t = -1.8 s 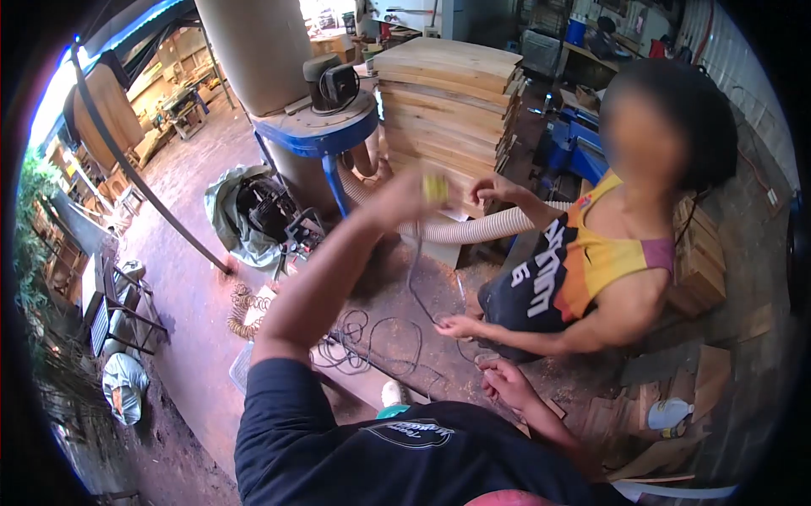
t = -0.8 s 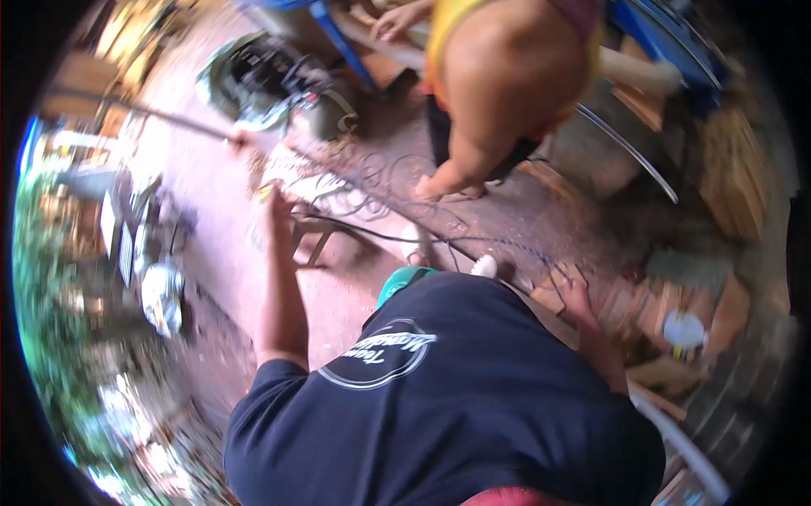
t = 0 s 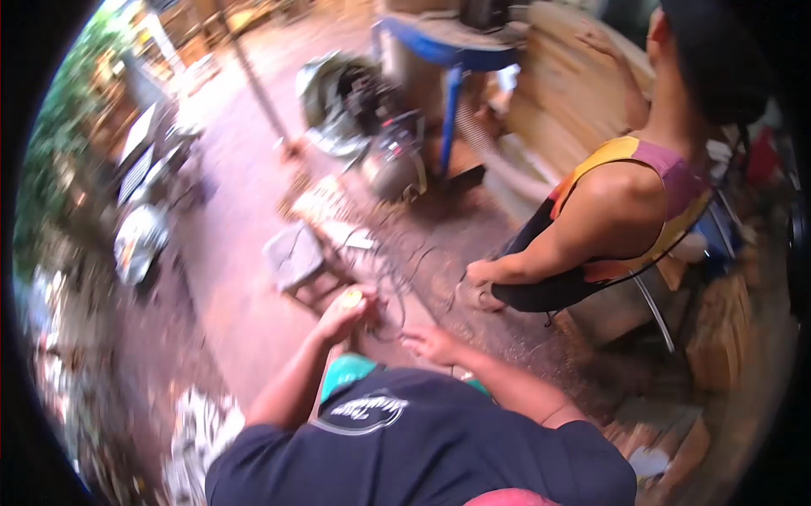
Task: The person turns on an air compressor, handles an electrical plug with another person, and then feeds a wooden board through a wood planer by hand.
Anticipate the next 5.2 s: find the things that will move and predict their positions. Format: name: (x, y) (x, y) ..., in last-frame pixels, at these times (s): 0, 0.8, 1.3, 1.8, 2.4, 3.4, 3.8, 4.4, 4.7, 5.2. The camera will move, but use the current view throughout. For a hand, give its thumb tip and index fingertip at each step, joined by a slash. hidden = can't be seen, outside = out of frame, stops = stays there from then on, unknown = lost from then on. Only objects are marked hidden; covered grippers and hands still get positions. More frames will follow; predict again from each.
black power cord with yellow plug: (387, 331) (264, 267) (296, 255) (322, 258) (322, 245) (339, 257) (328, 270) (288, 244) (288, 248) (331, 266)
left hand: (364, 303)/(373, 291) (178, 234)/(181, 235) (254, 230)/(249, 228) (284, 245)/(278, 238) (290, 254)/(285, 256) (301, 292)/(302, 283) (289, 297)/(289, 294) (261, 319)/(262, 319) (261, 320)/(262, 320) (266, 296)/(268, 294)
right hand: (406, 342)/(400, 335) (408, 310)/(409, 307) (350, 302)/(358, 302) (333, 315)/(337, 315) (328, 290)/(330, 290) (328, 302)/(344, 287) (324, 263)/(345, 249) (266, 119)/(284, 108) (299, 53)/(317, 48) (348, 299)/(359, 284)

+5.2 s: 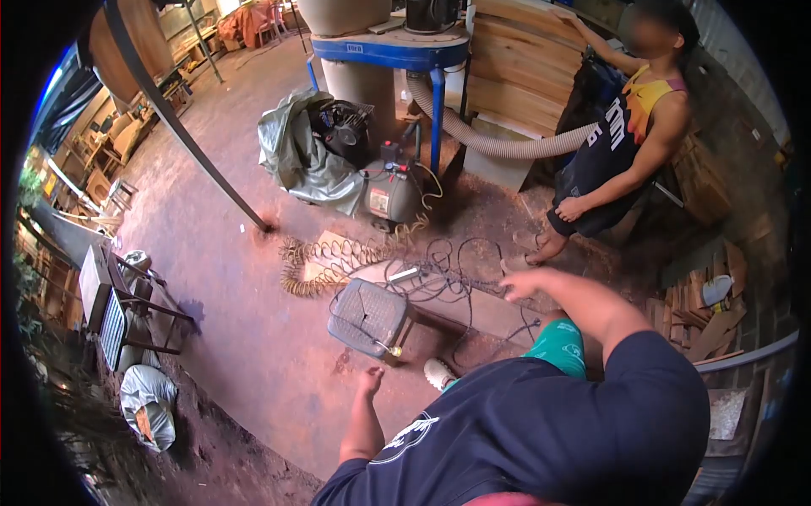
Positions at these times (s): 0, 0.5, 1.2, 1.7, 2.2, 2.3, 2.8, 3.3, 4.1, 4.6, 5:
black power cord with yellow plug: (463, 285) (476, 305) (425, 263) (425, 263) (425, 263) (425, 263) hidden hidden hidden hidden hidden
grey plastic tarp cover: (302, 154) (302, 154) (302, 154) (302, 154) (302, 154) (302, 154) (302, 154) (302, 154) (216, 108) (237, 110) (212, 85)
left hand: (383, 369)/(379, 368) (389, 379)/(384, 378) (338, 443)/(335, 442) (293, 477)/(295, 477) (234, 426)/(236, 428) (217, 411)/(219, 411) (165, 302)/(166, 302) (137, 232)/(139, 232) (148, 166)/(149, 167) (179, 122)/(181, 122) (203, 105)/(210, 100)
right hand: (508, 298)/(501, 282) (548, 325)/(550, 318) (414, 321)/(415, 317) (301, 338)/(299, 331) (277, 311)/(282, 306) (255, 300)/(260, 295) (206, 241)/(211, 238) (189, 208)/(197, 204) (215, 107)/(227, 97) (238, 111)/(245, 107) (213, 82)/(217, 81)

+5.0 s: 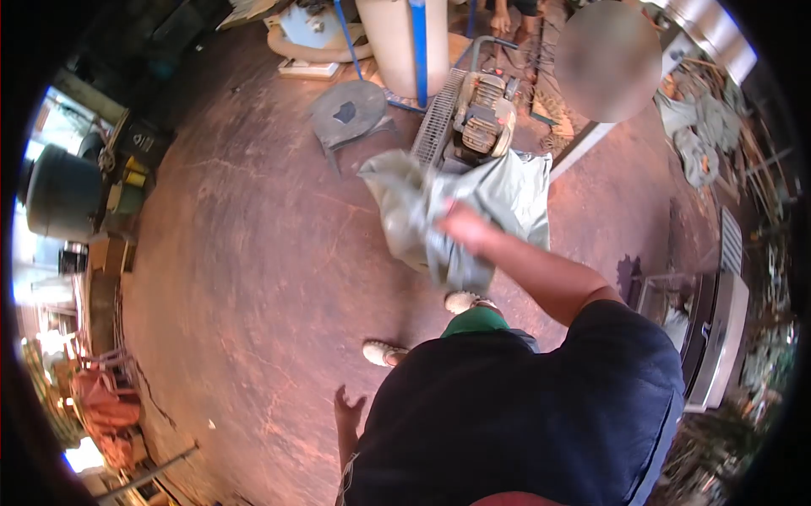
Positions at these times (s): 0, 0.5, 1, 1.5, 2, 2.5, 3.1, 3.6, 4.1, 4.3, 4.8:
grey plastic tarp cover: (456, 215) (551, 285) (166, 348) (136, 353) (129, 324) (128, 179) (190, 91) (200, 103) (151, 168) (136, 184) (114, 206)
round grey plastic table: (348, 114) (348, 114) (348, 114) (348, 114) (348, 114) (348, 114) (348, 114) (333, 104) (264, 109) (229, 118) (165, 152)
left hand: (365, 399)/(343, 386) (296, 363)/(282, 348) (261, 298)/(246, 280) (157, 373)/(158, 363) (158, 331)/(164, 326) (140, 203)/(148, 204) (178, 116)/(184, 119) (178, 127)/(182, 126) (139, 188)/(140, 189) (130, 200)/(131, 202) (115, 209)/(117, 213)
right hand: (437, 225)/(425, 219) (610, 263)/(610, 262) (207, 374)/(210, 367) (213, 302)/(209, 295) (268, 241)/(277, 232) (277, 169)/(291, 166) (339, 154)/(348, 163) (310, 115)/(316, 127) (242, 122)/(243, 132) (212, 132)/(215, 139) (165, 156)/(173, 158)

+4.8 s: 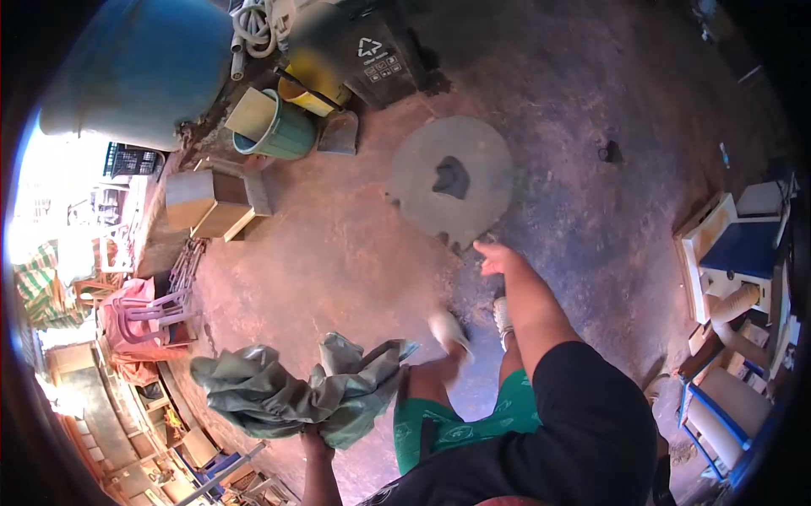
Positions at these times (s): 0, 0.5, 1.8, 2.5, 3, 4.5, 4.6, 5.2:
grey plastic tarp cover: (302, 392) (164, 194) (362, 130) (380, 92) stops
round grey plastic table: (451, 180) (647, 44) stops
left hand: (313, 413)/(312, 402) (161, 218)/(169, 200) (335, 129)/(330, 118) (535, 97)/(537, 89) (653, 103)/(653, 85) (694, 31)/(692, 32) (711, 31)/(709, 32) unknown
right hand: (473, 245)/(481, 250) (511, 328)/(526, 324) (423, 371)/(449, 384) (582, 299)/(590, 304) (646, 272)/(642, 282) (758, 120)/(756, 124) (755, 124)/(753, 126) (767, 140)/(766, 144)

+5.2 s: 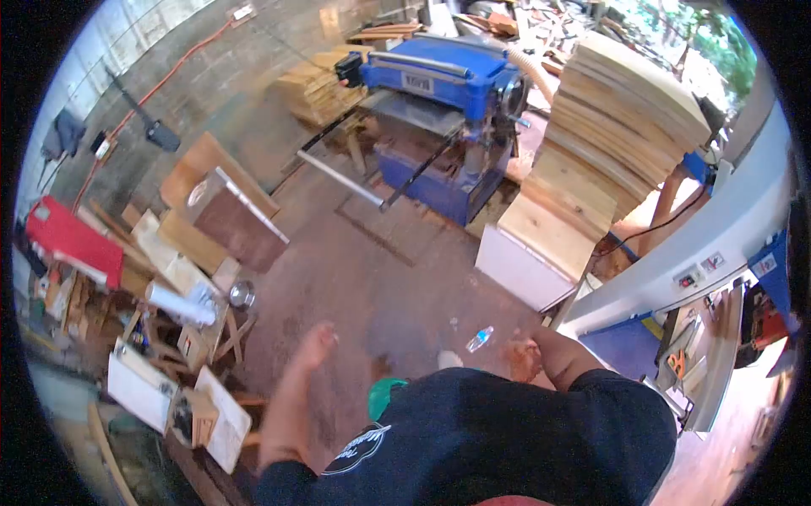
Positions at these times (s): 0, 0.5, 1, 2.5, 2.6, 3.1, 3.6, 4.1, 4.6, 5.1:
left hand: (334, 339)/(330, 328) (320, 276)/(321, 275) (329, 184)/(329, 172) (348, 124)/(350, 113) stops
right hand: (509, 338)/(512, 337) (446, 264)/(452, 267) (423, 207)/(425, 211) (408, 180)/(413, 190) stops

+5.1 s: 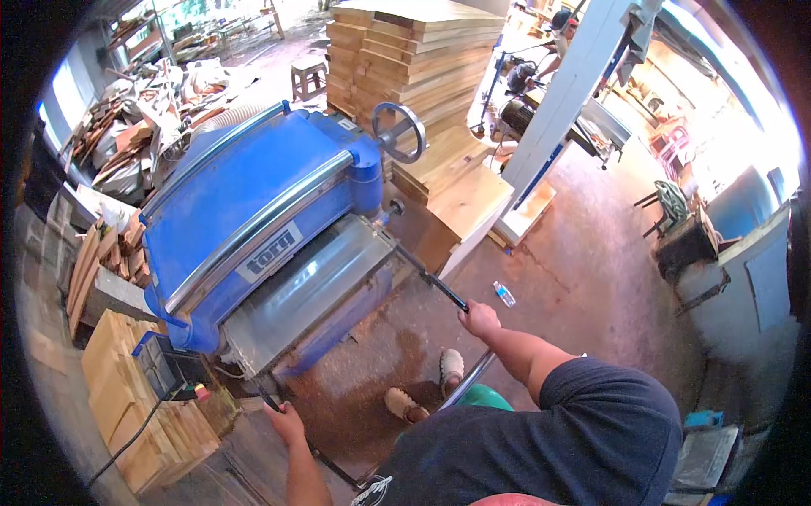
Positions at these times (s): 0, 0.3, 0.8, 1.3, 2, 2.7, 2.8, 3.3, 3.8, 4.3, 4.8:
short knotty wooden board: (444, 157) (444, 157) (444, 157) (444, 157) (444, 157) (450, 150) (453, 150) (460, 159) (509, 263) (398, 330) (352, 348)
left hand: (285, 404)/(264, 402) (285, 404)/(265, 404) (285, 404)/(263, 403) (285, 404)/(265, 402) (390, 333)/(379, 317) (455, 257)/(447, 253) (454, 255)/(447, 252) (456, 254)/(448, 253) (470, 261)/(463, 262) (386, 352)/(384, 351) (381, 367)/(363, 348)
right hand: (460, 314)/(468, 311) (461, 313)/(468, 310) (461, 314)/(469, 311) (460, 313)/(469, 311) (460, 281)/(462, 287) (433, 185)/(450, 169) (440, 185)/(458, 172) (464, 187)/(464, 189) (555, 300)/(549, 299) (463, 355)/(456, 348) (418, 367)/(415, 370)

